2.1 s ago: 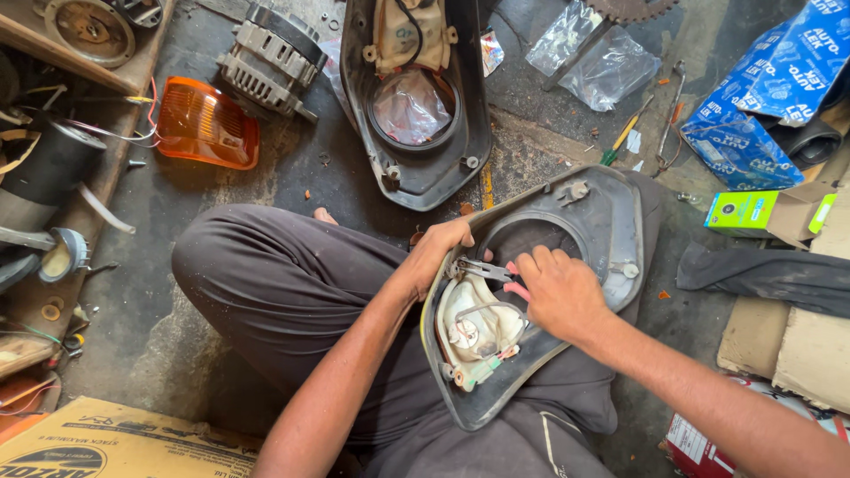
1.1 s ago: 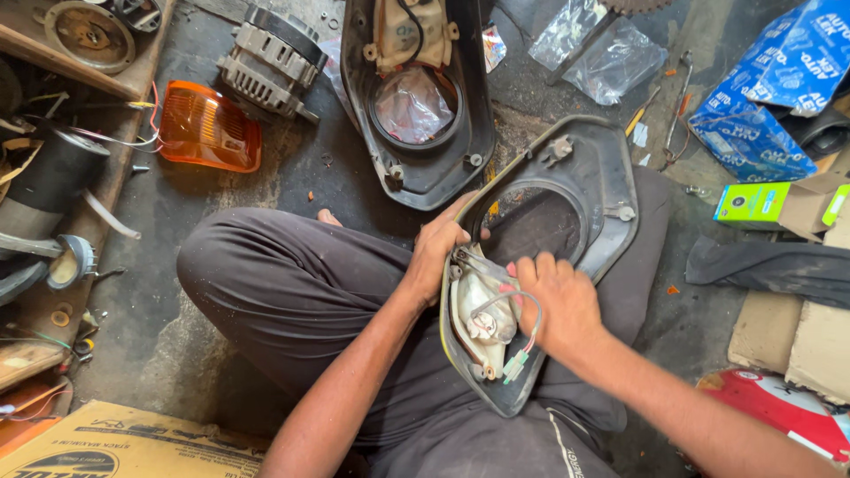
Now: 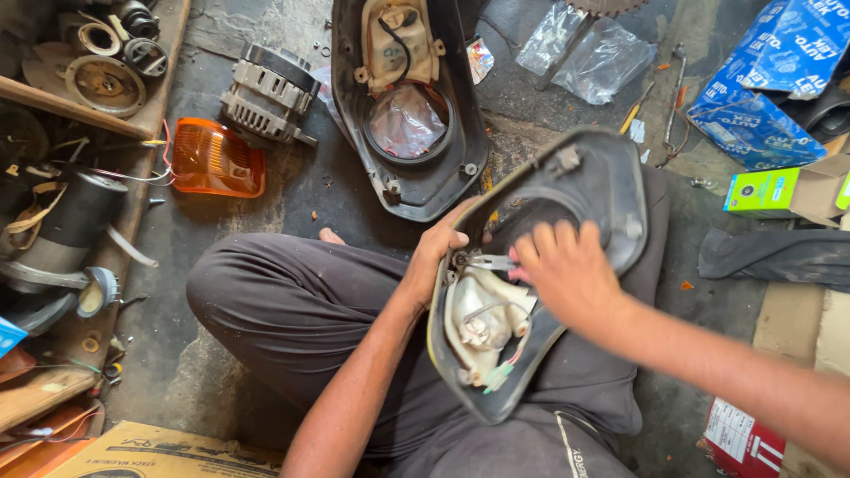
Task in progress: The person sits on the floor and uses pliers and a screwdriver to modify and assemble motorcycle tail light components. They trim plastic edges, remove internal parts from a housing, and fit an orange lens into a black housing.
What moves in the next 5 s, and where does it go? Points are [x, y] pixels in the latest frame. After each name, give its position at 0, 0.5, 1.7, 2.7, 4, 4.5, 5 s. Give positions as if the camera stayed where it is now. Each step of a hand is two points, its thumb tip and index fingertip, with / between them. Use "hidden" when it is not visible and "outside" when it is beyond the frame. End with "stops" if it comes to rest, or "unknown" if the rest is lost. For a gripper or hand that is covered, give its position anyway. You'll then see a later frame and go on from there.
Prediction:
black plastic light housing cover: [531, 266] [531, 269] [526, 239] [532, 259] [522, 242] [531, 229] [532, 227]
orange-rimmed reflector lamp unit: [483, 319] [483, 314] [479, 307] [481, 308] [480, 298] [471, 305] [469, 306]
red-handled needle-nose pliers: [505, 264] [503, 243] [494, 261] [487, 231] [560, 382] stops
left hand: [458, 237]/[484, 202] [461, 229]/[486, 194] [447, 226]/[465, 188] [454, 228]/[473, 190] [446, 220]/[458, 181] [443, 218]/[456, 183] [449, 214]/[463, 177]
right hand: [513, 276]/[531, 254] [516, 244]/[522, 220] [499, 268]/[517, 242] [511, 208]/[507, 193] [557, 315]/[567, 312] [450, 252]/[469, 245] [458, 252]/[463, 235]

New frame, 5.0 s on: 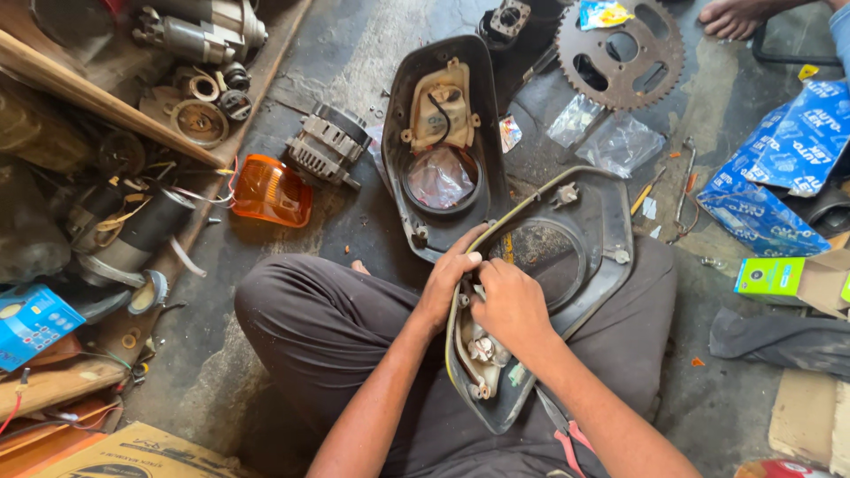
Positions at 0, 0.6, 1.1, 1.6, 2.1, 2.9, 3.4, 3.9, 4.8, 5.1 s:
orange-rimmed reflector lamp unit: [481, 345] [479, 348] [479, 348] [480, 348] [478, 353] [482, 363] [483, 354] [479, 351] stops

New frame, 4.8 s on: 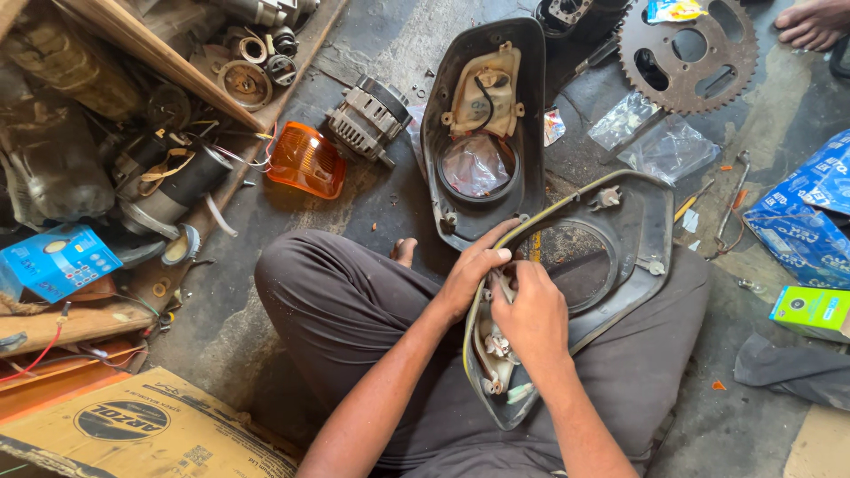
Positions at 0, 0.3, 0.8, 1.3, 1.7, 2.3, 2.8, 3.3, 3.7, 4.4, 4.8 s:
black plastic light housing cover: [567, 283] [565, 283] [568, 283] [567, 284] [570, 277] [561, 292] [555, 292] [547, 273] [564, 282] [488, 175] outside
orange-rimmed reflector lamp unit: [495, 343] [494, 341] [495, 343] [496, 339] [498, 338] [508, 332] [508, 331] [505, 321] [506, 322] [711, 290] [649, 252]
left hand: [501, 255]/[517, 223] [499, 255]/[516, 223] [499, 254]/[516, 224] [499, 253]/[514, 222] [500, 253]/[515, 221] [501, 255]/[516, 225] [495, 252]/[513, 223] [483, 250]/[492, 213] [499, 261]/[509, 219] [470, 195]/[450, 131] [390, 63]/outside
right hand: [499, 285]/[513, 278] [495, 294]/[504, 276] [497, 293]/[503, 277] [497, 286]/[501, 268] [501, 282]/[505, 270] [617, 307]/[602, 294] [696, 260]/[701, 249] [622, 260]/[624, 245] [484, 334]/[514, 258] [731, 257]/[681, 233] [681, 219]/[636, 193]

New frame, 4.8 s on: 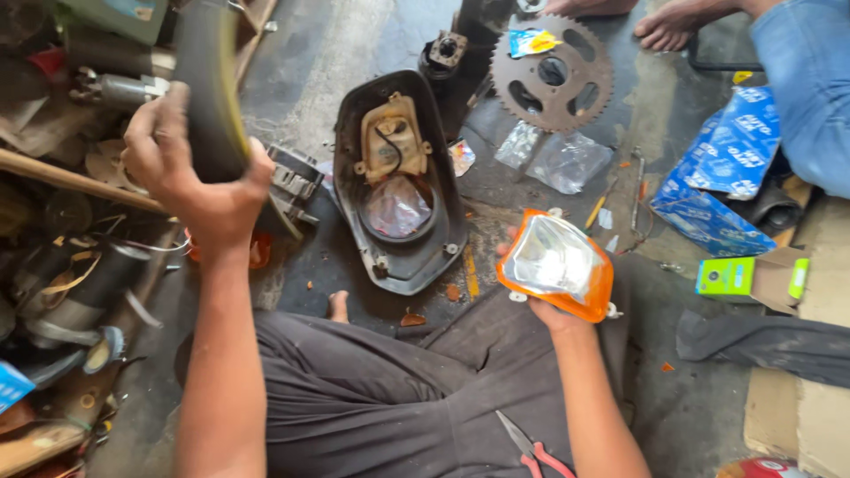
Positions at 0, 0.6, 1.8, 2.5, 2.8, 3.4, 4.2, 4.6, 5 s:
black plastic light housing cover: [215, 86] [293, 67] [376, 145] stops
orange-rimmed reflector lamp unit: [555, 266] [535, 268] [549, 271] [541, 271] [539, 268] [536, 262] [533, 264] [536, 266] [565, 294]
metal alternator: [292, 183] [292, 183] [292, 183] [277, 186] [270, 187] [202, 135] [94, 359] [118, 400] [139, 439]
left hand: [258, 148]/[187, 92] [344, 115]/[315, 55] [434, 226]/[453, 189] [315, 181]/[302, 170] [305, 214]/[233, 146] [192, 120]/[169, 127] [123, 359]/[25, 395] unknown
right hand: [574, 231]/[532, 214] [546, 232]/[512, 221] [560, 234]/[527, 218] [542, 236]/[514, 222] [545, 236]/[517, 222] [549, 231]/[514, 220] [543, 229]/[508, 219] [554, 235]/[514, 221] [582, 267]/[537, 249]

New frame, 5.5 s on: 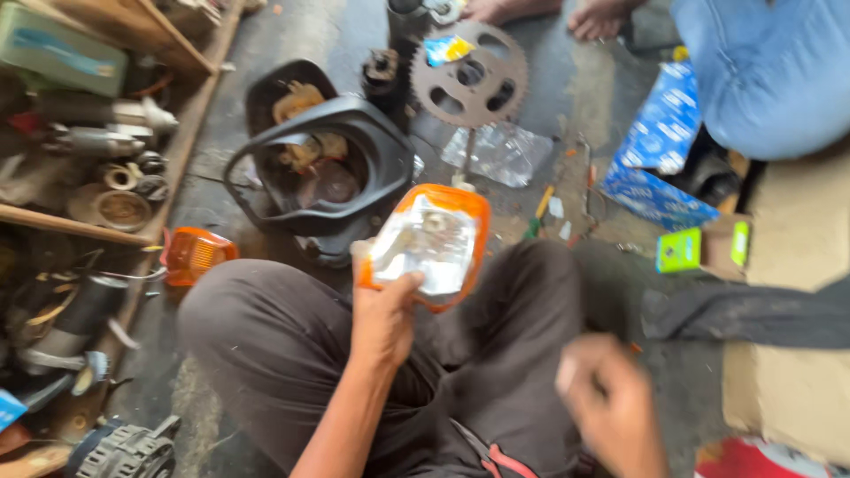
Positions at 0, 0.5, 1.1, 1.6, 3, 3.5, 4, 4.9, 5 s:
orange-rimmed reflector lamp unit: [428, 246] [411, 270] [391, 288] [394, 292] [332, 269] [408, 285] [386, 292] [395, 285] [396, 287]
red-handled needle-nose pliers: [486, 454] [485, 440] [489, 314] [470, 291] [450, 284] [450, 257] [428, 279] [430, 294] [429, 296]
left hand: [416, 278]/[392, 240] [383, 286]/[389, 244] [370, 313]/[383, 258] [376, 321]/[387, 268] [303, 307]/[316, 249] [310, 281]/[355, 260] [379, 302]/[374, 261] [403, 307]/[395, 275] [403, 308]/[395, 277]
right hand: [564, 370]/[567, 367] [495, 451]/[509, 441] [502, 347]/[499, 320] [474, 305]/[483, 293] [451, 319]/[439, 290] [422, 276]/[431, 259] [428, 303]/[427, 281] [430, 308]/[442, 306] [428, 308]/[442, 312]

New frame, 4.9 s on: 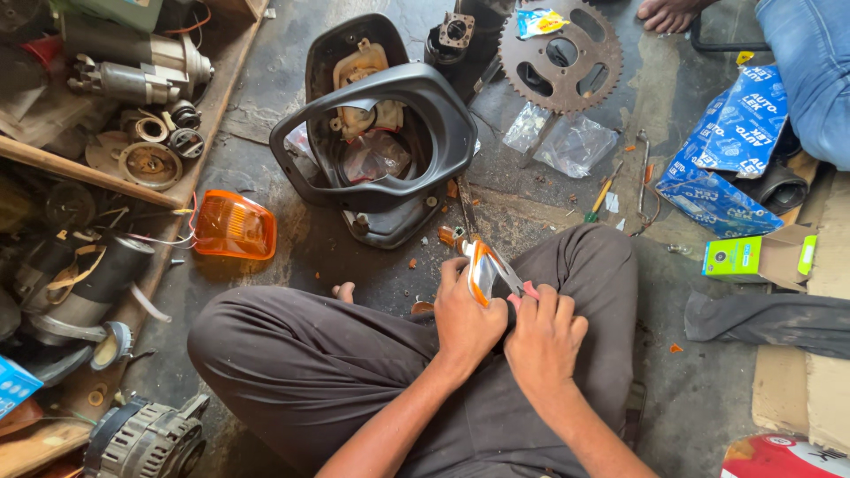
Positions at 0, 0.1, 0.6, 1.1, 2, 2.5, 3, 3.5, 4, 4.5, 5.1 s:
orange-rimmed reflector lamp unit: [483, 274] [484, 275] [506, 298] [471, 278] [481, 285] [479, 286] [471, 287] [456, 276] [438, 264] [456, 269] [482, 272]
red-handled needle-nose pliers: [518, 285] [515, 287] [530, 277] [564, 285] [538, 294] [537, 294] [553, 304] [551, 328] [517, 360] [502, 373] [507, 380]
left hand: [491, 297]/[484, 262] [492, 298]/[483, 265] [502, 313]/[500, 277] [473, 287]/[468, 255] [478, 293]/[472, 255] [477, 294]/[473, 254] [454, 286]/[453, 255] [434, 280]/[433, 247] [430, 266]/[419, 241] [458, 261]/[448, 239] [489, 271]/[475, 255]
right hand: [515, 299]/[528, 298] [513, 299]/[527, 305] [532, 298]/[526, 293] [575, 311]/[555, 282] [549, 324]/[533, 299] [555, 331]/[540, 300] [572, 337]/[553, 307] [562, 367]/[539, 337] [535, 399]/[514, 378] [518, 402]/[506, 413] [531, 404]/[510, 408]

